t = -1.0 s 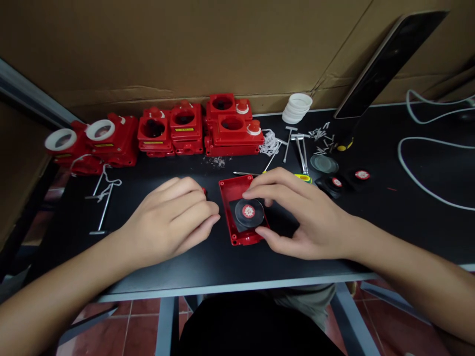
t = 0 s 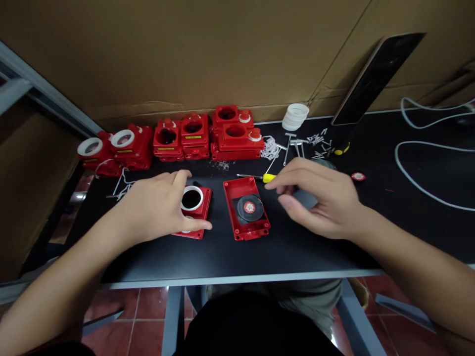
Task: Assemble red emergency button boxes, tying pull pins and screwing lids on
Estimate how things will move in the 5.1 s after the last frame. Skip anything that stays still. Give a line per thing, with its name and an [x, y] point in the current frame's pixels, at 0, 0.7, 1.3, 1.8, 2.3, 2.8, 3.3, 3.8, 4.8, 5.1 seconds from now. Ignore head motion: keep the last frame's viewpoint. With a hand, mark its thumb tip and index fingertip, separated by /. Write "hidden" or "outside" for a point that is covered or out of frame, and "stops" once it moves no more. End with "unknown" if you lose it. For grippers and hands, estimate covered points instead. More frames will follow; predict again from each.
red box lid with white ring: [192, 210] [188, 198] [232, 202] [254, 209] stops
red box base: [246, 208] [246, 208] [246, 208] [246, 208] [246, 208] [246, 208] [247, 215] stops
left hand: [206, 224]/[188, 186] [172, 206]/[190, 193] [192, 201]/[245, 188] [220, 202]/[259, 206] [222, 205]/[253, 208] [218, 199]/[256, 193] [249, 233]/[243, 195] [248, 234]/[243, 197] stops
right hand: [277, 198]/[266, 195] [296, 168]/[276, 170] [291, 204]/[283, 186] [285, 212]/[278, 192] [279, 201]/[270, 189] [270, 213]/[266, 204] [261, 228]/[251, 198] [261, 231]/[254, 201] stops

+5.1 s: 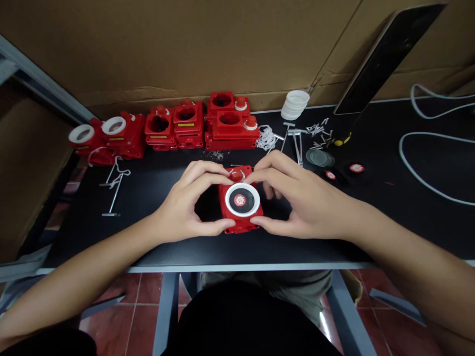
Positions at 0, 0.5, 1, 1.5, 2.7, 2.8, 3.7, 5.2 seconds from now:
red box lid with white ring: [240, 199] [240, 200] [241, 199] [240, 199] [241, 198] [241, 198] [239, 199] [218, 195]
red box base: [240, 209] [240, 210] [240, 209] [239, 209] [240, 209] [241, 209] [239, 210] [221, 205]
black button disc with red label: [240, 200] [240, 200] [240, 199] [240, 200] [241, 200] [241, 200] [239, 200] [219, 193]
left hand: [235, 223]/[235, 188] [236, 223]/[235, 189] [237, 223]/[235, 188] [236, 225]/[235, 188] [236, 230]/[234, 183] [236, 231]/[236, 185] [238, 232]/[245, 183] [235, 217]/[223, 188]
right hand: [249, 221]/[243, 191] [249, 220]/[242, 191] [252, 219]/[239, 204] [251, 218]/[240, 203] [253, 218]/[241, 204] [253, 218]/[241, 203] [253, 218]/[234, 195] [236, 219]/[231, 182]

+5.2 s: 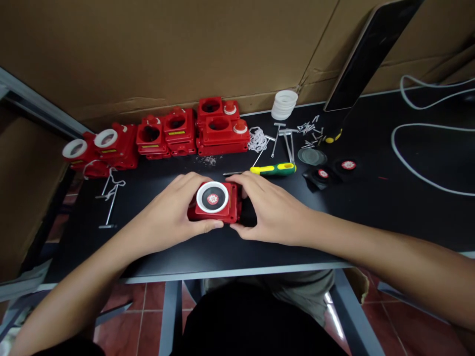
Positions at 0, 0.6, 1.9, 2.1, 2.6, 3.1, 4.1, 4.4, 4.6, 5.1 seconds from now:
small metal screw: hidden hidden hidden hidden [314, 133] [313, 131] [232, 218] stops
left hand: [229, 223]/[216, 194] [217, 222]/[216, 187] stops
right hand: [232, 223]/[224, 187] [227, 227]/[229, 196] [316, 128]/[310, 131] [318, 128]/[311, 132] [315, 130]/[312, 133] [314, 131]/[312, 132] [239, 220]/[234, 224] [243, 224]/[232, 227] stops

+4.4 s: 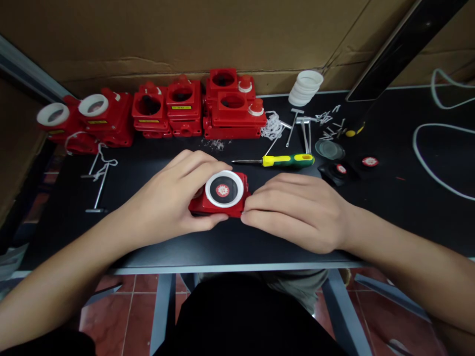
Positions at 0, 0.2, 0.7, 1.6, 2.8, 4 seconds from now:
green and yellow screwdriver: [282, 160] [282, 160] [282, 160] [282, 161] [378, 121] [347, 151]
left hand: [224, 210]/[232, 178] [225, 210]/[234, 179] [227, 212]/[234, 179] [214, 212]/[224, 171] [215, 207]/[224, 180] [218, 209]/[227, 182]
right hand: [260, 219]/[243, 221] [264, 221]/[245, 223] [263, 219]/[247, 221] [278, 171]/[271, 159] unknown

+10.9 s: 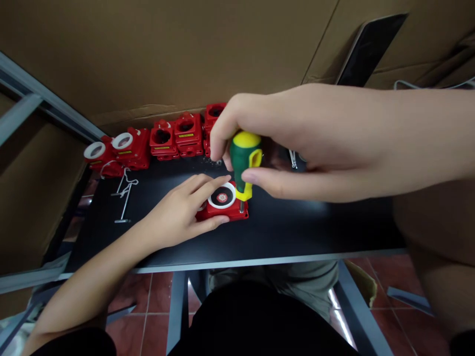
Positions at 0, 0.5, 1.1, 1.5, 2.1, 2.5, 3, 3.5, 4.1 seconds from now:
right hand: [242, 174]/[217, 165] [219, 164]/[237, 154] [229, 156]/[249, 156] [233, 164]/[251, 160] [236, 192]/[246, 175] [231, 191]/[244, 169] [234, 187]/[242, 170] [237, 181]/[257, 170] [236, 178]/[252, 168]

